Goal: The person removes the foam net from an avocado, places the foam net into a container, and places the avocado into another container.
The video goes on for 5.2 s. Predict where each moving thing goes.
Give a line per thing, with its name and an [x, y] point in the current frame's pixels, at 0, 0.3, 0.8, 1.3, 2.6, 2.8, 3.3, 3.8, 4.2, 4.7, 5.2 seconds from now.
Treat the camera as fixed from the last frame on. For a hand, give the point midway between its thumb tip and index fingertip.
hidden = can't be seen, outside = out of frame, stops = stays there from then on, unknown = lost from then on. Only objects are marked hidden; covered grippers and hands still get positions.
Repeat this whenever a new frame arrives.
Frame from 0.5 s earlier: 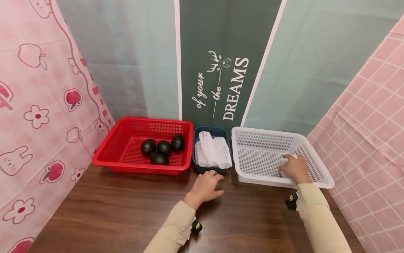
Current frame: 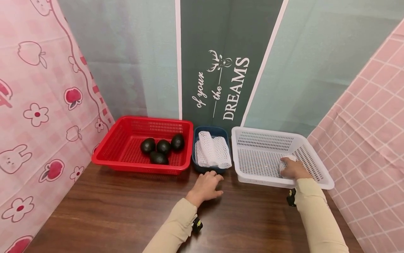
white foam net sleeve: [286, 164] [286, 164] [289, 159] [287, 157] [262, 152] [257, 155] [248, 161] [240, 164] [232, 169] [220, 178] [212, 183]
dark green avocado: [285, 167] [286, 166] [289, 162] [287, 160] [262, 155] [258, 157] [250, 163] [242, 167] [233, 170] [221, 179] [214, 185]
left hand: [227, 188] [226, 187] [226, 184] [224, 184] [207, 190] [204, 190] [196, 190] [187, 190] [180, 190] [174, 192] [175, 193]
right hand: [289, 169] [289, 169] [288, 162] [286, 160] [270, 156] [265, 157] [255, 163] [246, 168] [238, 171] [227, 182] [218, 187]

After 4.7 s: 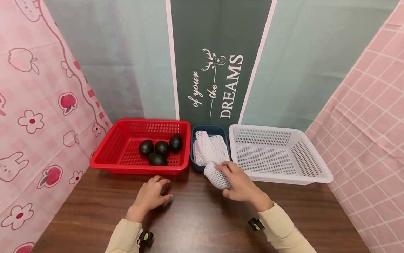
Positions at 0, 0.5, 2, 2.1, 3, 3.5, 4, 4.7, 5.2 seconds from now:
white foam net sleeve: [217, 176] [209, 182] [211, 180] [211, 179] [215, 181] [215, 181] [216, 186] stops
dark green avocado: [218, 178] [211, 183] [213, 181] [213, 181] [215, 181] [215, 182] [215, 186] [213, 188] [213, 189]
left hand: [173, 192] [174, 194] [177, 191] [179, 191] [198, 182] [202, 177] [207, 185] [209, 192] [209, 192]
right hand: [225, 180] [216, 186] [219, 181] [219, 182] [232, 186] [232, 187] [234, 187] [235, 189] [236, 190]

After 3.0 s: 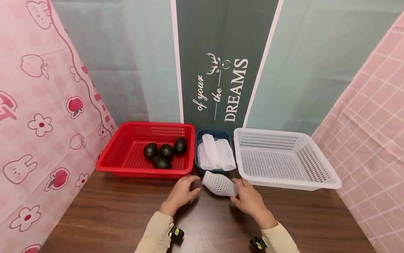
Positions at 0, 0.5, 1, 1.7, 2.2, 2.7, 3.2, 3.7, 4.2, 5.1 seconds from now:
white foam net sleeve: [220, 185] [220, 185] [221, 190] [220, 192] [221, 193] [220, 193] [220, 193] [221, 194] [222, 194] [217, 196]
dark green avocado: [219, 185] [220, 186] [220, 190] [217, 192] [217, 193] [214, 193] [211, 193] [209, 193] stops
left hand: [202, 186] [207, 181] [211, 189] [213, 196] stops
right hand: [237, 191] [237, 191] [239, 191] [240, 194] [240, 194] [241, 195] [242, 195] [243, 197] [239, 193] [231, 195]

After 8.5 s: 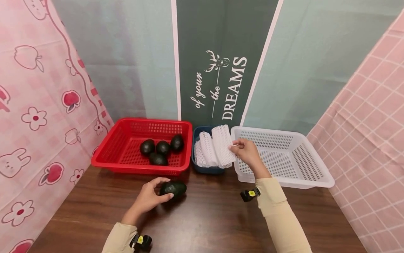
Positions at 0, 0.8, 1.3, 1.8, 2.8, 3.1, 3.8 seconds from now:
dark green avocado: [173, 190] [170, 189] [169, 188] [167, 185] [161, 181] [156, 172] [144, 156]
left hand: [174, 191] [171, 191] [170, 190] [167, 187] [161, 182] [156, 174] [145, 157]
right hand: [236, 148] [232, 146] [235, 146] [236, 153] [228, 159] [214, 161] [195, 163]

